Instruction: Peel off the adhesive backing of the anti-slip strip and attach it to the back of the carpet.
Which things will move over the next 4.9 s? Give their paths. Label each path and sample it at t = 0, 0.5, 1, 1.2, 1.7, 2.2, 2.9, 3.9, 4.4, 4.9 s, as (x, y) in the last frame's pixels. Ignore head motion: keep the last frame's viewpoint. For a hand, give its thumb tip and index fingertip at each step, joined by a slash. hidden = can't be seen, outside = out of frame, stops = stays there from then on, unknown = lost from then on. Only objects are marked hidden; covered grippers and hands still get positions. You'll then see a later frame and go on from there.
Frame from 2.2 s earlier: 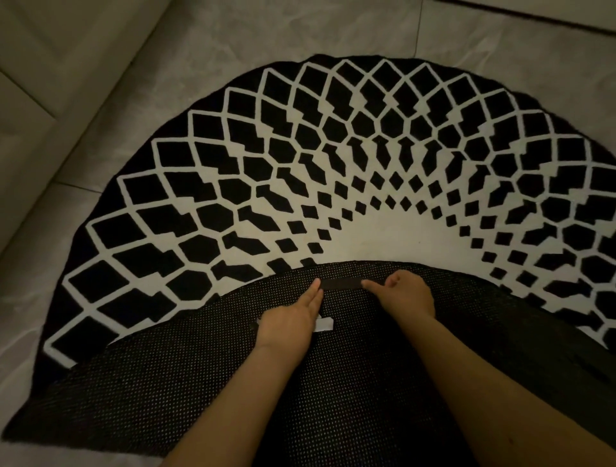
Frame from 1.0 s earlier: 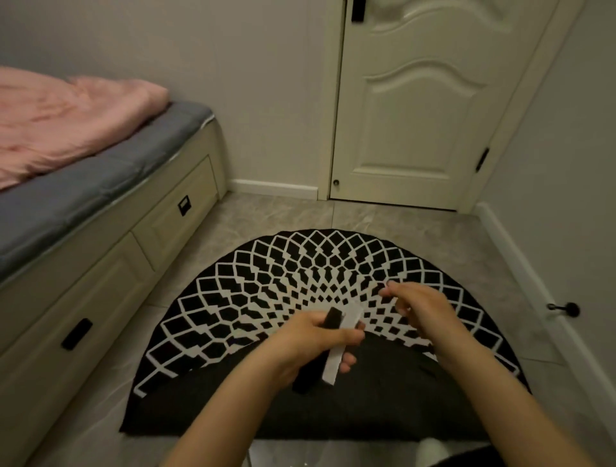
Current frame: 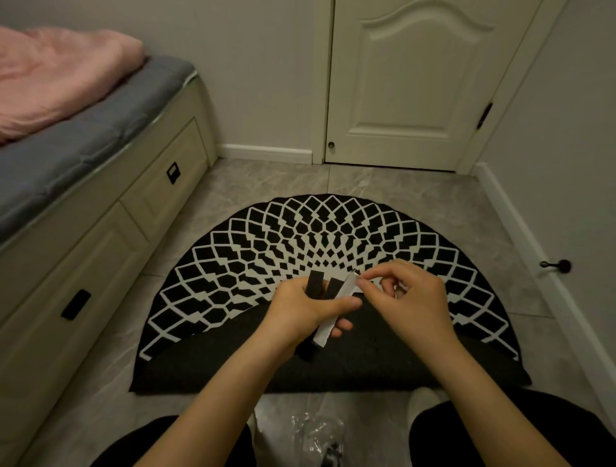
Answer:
black anti-slip strip: (336, 309) (330, 284) (344, 314) (361, 321) (325, 280) (318, 259) (321, 251) (380, 261) (375, 301) (359, 300)
black anti-slip strip: (310, 310) (296, 301) (297, 307) (297, 309) (272, 292) (269, 285) (263, 281) (328, 280) (334, 309) hidden
white backing paper scraps: hidden hidden hidden hidden (354, 291) (374, 269) (411, 319) (435, 284) (398, 313) (386, 304)
left hand: (358, 299)/(350, 289) (321, 265)/(327, 277) (343, 272)/(343, 292) (347, 283)/(344, 296) (308, 265)/(308, 277) (295, 248)/(298, 260) (288, 249)/(294, 246) (341, 273)/(344, 273) (336, 305)/(338, 314) (341, 315)/(347, 301)
right hand: (358, 281)/(359, 276) (368, 277)/(366, 272) (359, 287)/(356, 282) (353, 288)/(355, 288) (368, 293)/(365, 292) (406, 264)/(412, 272) (397, 263)/(379, 255) (401, 254)/(402, 252) (380, 292)/(382, 293) (371, 298)/(372, 299)

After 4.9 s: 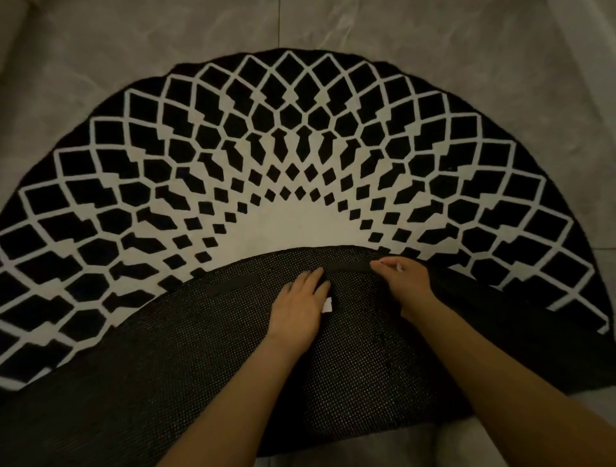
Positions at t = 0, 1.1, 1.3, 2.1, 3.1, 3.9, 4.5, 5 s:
black anti-slip strip: (348, 266) (381, 273) (381, 273) hidden hidden hidden hidden hidden
white backing paper scraps: (400, 272) (437, 300) (443, 303) (439, 280) hidden hidden hidden hidden
left hand: (318, 300)/(327, 271) (343, 297)/(361, 265) (343, 294)/(360, 264) (225, 319)/(228, 310) unknown
right hand: (371, 261)/(372, 262) (377, 290)/(368, 260) (382, 295)/(371, 261) (424, 287)/(402, 276) unknown

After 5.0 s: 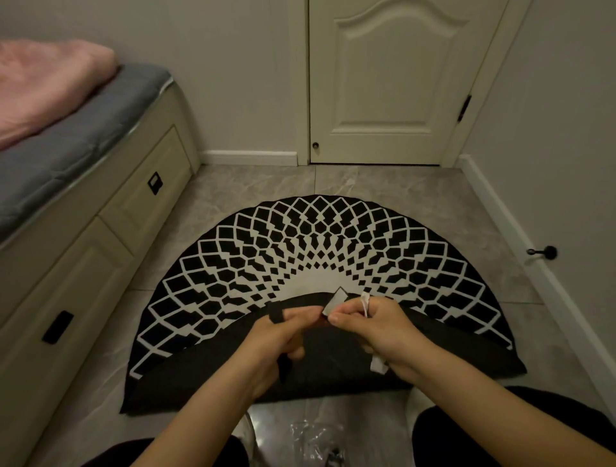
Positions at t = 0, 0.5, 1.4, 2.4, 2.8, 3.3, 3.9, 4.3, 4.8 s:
black anti-slip strip: (334, 303) (343, 305) (338, 312) (328, 310) (305, 296) (295, 319) (276, 319) (234, 287) (210, 296)
black anti-slip strip: (281, 345) (285, 345) (291, 329) (268, 346) (249, 345) (241, 338) (215, 346) (179, 325) (172, 321)
white backing paper scraps: (373, 342) (379, 358) (383, 362) (402, 283) (411, 285) (389, 301) (356, 344) (294, 304) (248, 297)
left hand: (321, 310)/(325, 314) (329, 320)/(332, 308) (324, 335)/(332, 315) (304, 327)/(311, 323) (281, 322)/(287, 317) (274, 322)/(280, 311) (237, 313)/(246, 306) (201, 297)/(204, 286) (189, 303)/(193, 302)
right hand: (330, 315)/(326, 315) (328, 326)/(323, 324) (331, 329)/(328, 332) (392, 254)/(378, 260) (400, 257)/(385, 253) (359, 268)/(354, 264) (302, 312)/(310, 319) (256, 286)/(259, 284) (225, 287)/(228, 291)

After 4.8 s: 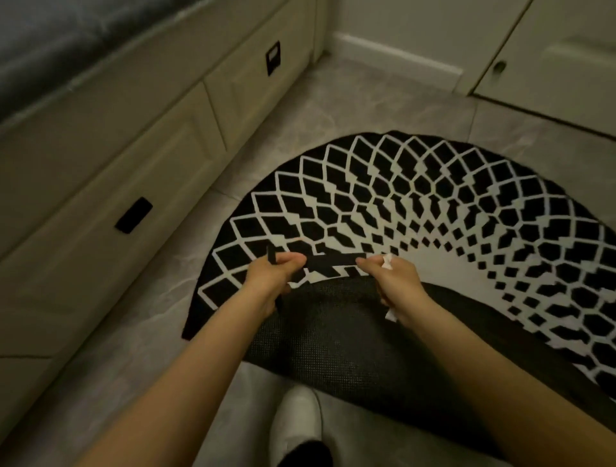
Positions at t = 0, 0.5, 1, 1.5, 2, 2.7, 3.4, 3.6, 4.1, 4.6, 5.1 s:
black anti-slip strip: (331, 260) (290, 300) (288, 304) (280, 307) (266, 309) (260, 319) (260, 318) (260, 318) (260, 318) hidden hidden
black anti-slip strip: (274, 277) (250, 306) (255, 312) (249, 313) (238, 320) (229, 334) (219, 338) (221, 337) (223, 322) (380, 226) outside
white backing paper scraps: (389, 287) (330, 296) (322, 297) (314, 301) (302, 304) (291, 310) (276, 312) (289, 304) (359, 295) outside hidden
left hand: (302, 260)/(306, 260) (270, 304)/(272, 303) (269, 308)/(271, 309) (260, 313)/(261, 316) (248, 315)/(250, 318) (243, 328)/(240, 329) (241, 327)/(231, 335) (242, 328)/(232, 336) (246, 313)/(238, 322) (381, 204)/(420, 213) outside
right hand: (358, 257)/(358, 262) (310, 295)/(312, 299) (306, 298)/(309, 304) (295, 303)/(300, 308) (282, 306)/(286, 309) (277, 312)/(286, 317) (256, 320)/(274, 319) (271, 312)/(284, 314) (348, 289)/(353, 305) outside unknown

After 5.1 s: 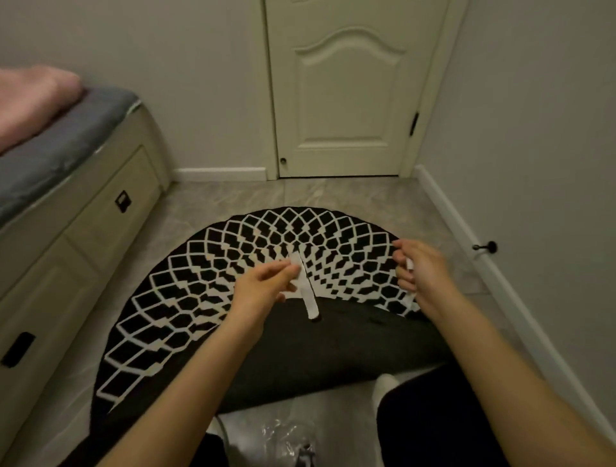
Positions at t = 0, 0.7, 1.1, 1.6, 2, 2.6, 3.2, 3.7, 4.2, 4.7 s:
black anti-slip strip: (305, 286) (313, 306) (325, 329) (329, 344) (323, 350) (290, 318) (275, 285) (342, 281) (425, 276) (437, 319)
white backing paper scraps: (410, 281) (356, 275) (356, 284) (355, 295) (355, 304) (319, 313) (352, 317) (413, 295) (477, 315) hidden
left hand: (296, 266)/(298, 264) (314, 284)/(315, 281) (317, 309)/(320, 304) (306, 320)/(318, 329) (301, 330)/(308, 335) (270, 304)/(278, 312) (257, 290)/(265, 291) (313, 283)/(320, 273) (406, 274)/(408, 267) (423, 316)/(423, 314)
right hand: (401, 245)/(388, 244) (322, 275)/(318, 266) (313, 298)/(311, 295) (307, 318)/(307, 319) (297, 327)/(302, 330) (304, 304)/(303, 311) (336, 291)/(329, 296) (378, 244)/(372, 255) (441, 278)/(437, 281) (451, 322)/(452, 326)

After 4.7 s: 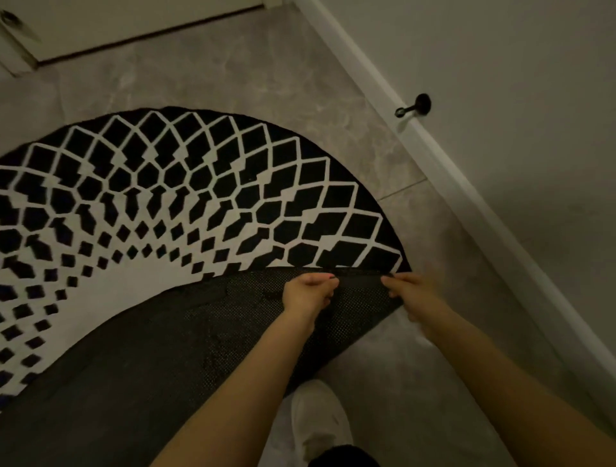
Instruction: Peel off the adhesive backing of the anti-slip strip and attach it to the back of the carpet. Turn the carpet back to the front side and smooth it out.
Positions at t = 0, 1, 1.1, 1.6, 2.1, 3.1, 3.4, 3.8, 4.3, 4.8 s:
black anti-slip strip: (359, 281) (363, 296) (363, 296) (364, 296) (364, 296) hidden hidden hidden hidden hidden
right hand: (381, 274)/(384, 274) (381, 300)/(388, 307) (381, 298)/(393, 302) (358, 289)/(376, 300) (386, 296)/(404, 302) outside unknown

